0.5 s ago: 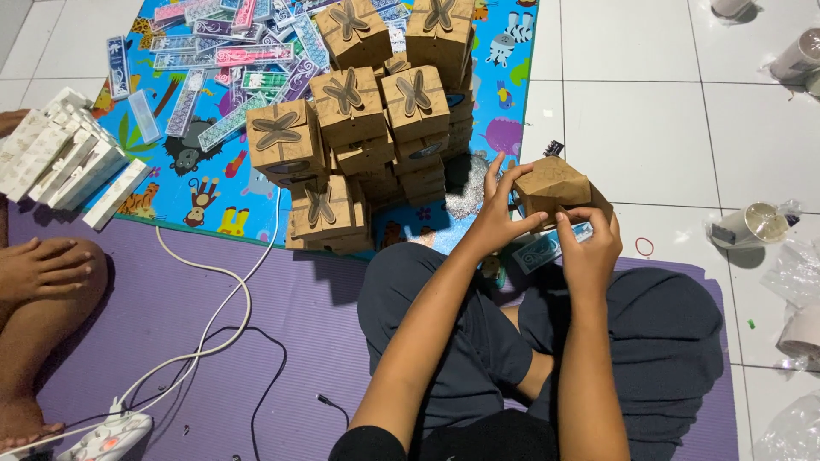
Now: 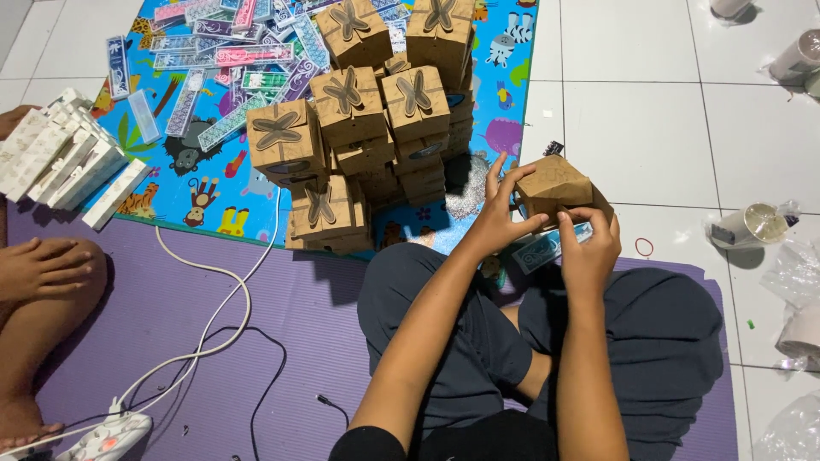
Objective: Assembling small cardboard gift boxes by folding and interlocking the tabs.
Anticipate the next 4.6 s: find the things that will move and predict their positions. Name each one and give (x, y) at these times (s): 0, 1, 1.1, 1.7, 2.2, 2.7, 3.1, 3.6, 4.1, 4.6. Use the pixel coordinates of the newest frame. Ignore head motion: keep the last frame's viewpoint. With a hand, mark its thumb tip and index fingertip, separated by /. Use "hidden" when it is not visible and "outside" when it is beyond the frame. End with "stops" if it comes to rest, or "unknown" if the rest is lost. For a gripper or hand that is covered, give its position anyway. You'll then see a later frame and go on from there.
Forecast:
left hand: (547, 217)/(532, 166) (548, 219)/(533, 169) (547, 219)/(533, 168) (546, 218)/(533, 169) (536, 218)/(520, 169) (534, 216)/(519, 168) (534, 216)/(520, 167) (537, 221)/(515, 160) (528, 234)/(541, 177) (526, 232)/(541, 180)
right hand: (563, 215)/(571, 215) (575, 225)/(573, 210) (575, 226)/(572, 211) (570, 223)/(567, 213) (559, 221)/(557, 216) stops

